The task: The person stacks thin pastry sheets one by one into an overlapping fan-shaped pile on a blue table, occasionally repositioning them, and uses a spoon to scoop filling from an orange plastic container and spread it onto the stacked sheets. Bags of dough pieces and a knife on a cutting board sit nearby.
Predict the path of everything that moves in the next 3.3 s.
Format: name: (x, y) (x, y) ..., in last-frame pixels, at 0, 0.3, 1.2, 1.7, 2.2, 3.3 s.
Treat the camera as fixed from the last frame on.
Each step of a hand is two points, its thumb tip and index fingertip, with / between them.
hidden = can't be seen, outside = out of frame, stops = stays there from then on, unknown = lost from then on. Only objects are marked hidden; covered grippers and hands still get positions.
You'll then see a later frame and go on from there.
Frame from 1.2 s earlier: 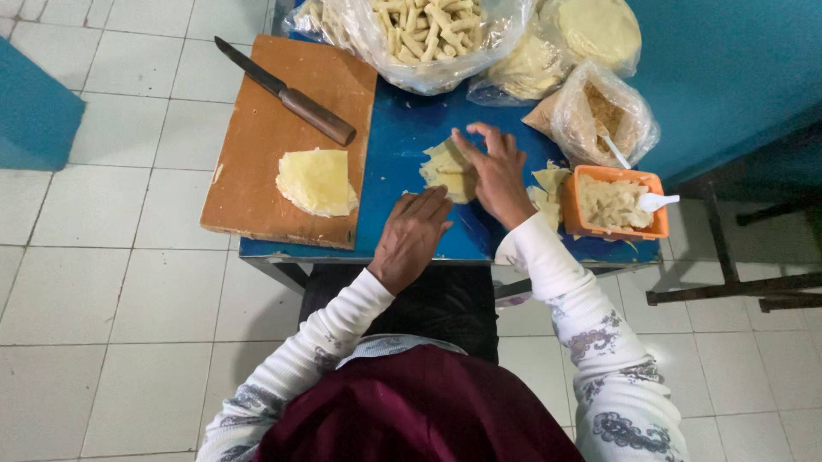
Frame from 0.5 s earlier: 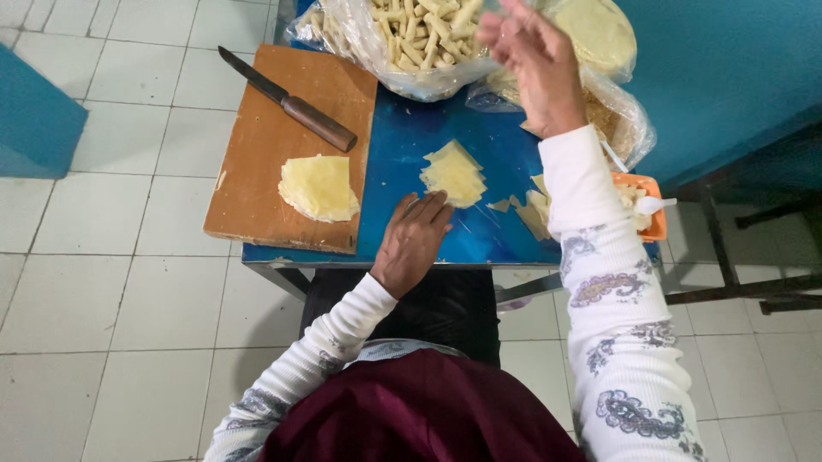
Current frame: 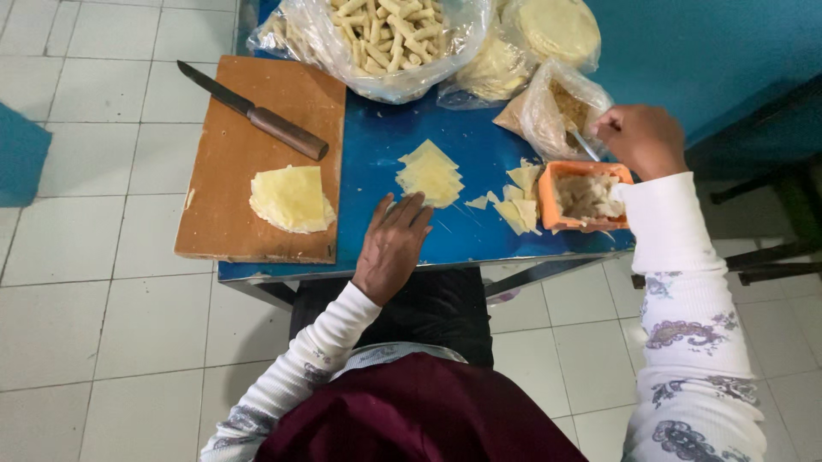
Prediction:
small white plastic spoon: (583, 142) (576, 140) (583, 131) (546, 139) (453, 186) (542, 151)
left hand: (428, 230)/(429, 207) (422, 227)/(424, 207) (417, 225)/(420, 205) (409, 209)/(408, 194) (407, 192)/(393, 179) (410, 192)/(405, 182)
right hand: (585, 125)/(593, 125) (582, 144)/(586, 145) (598, 131)/(601, 129) (562, 144)/(561, 140) (477, 184)/(481, 185) (576, 160)/(575, 168)

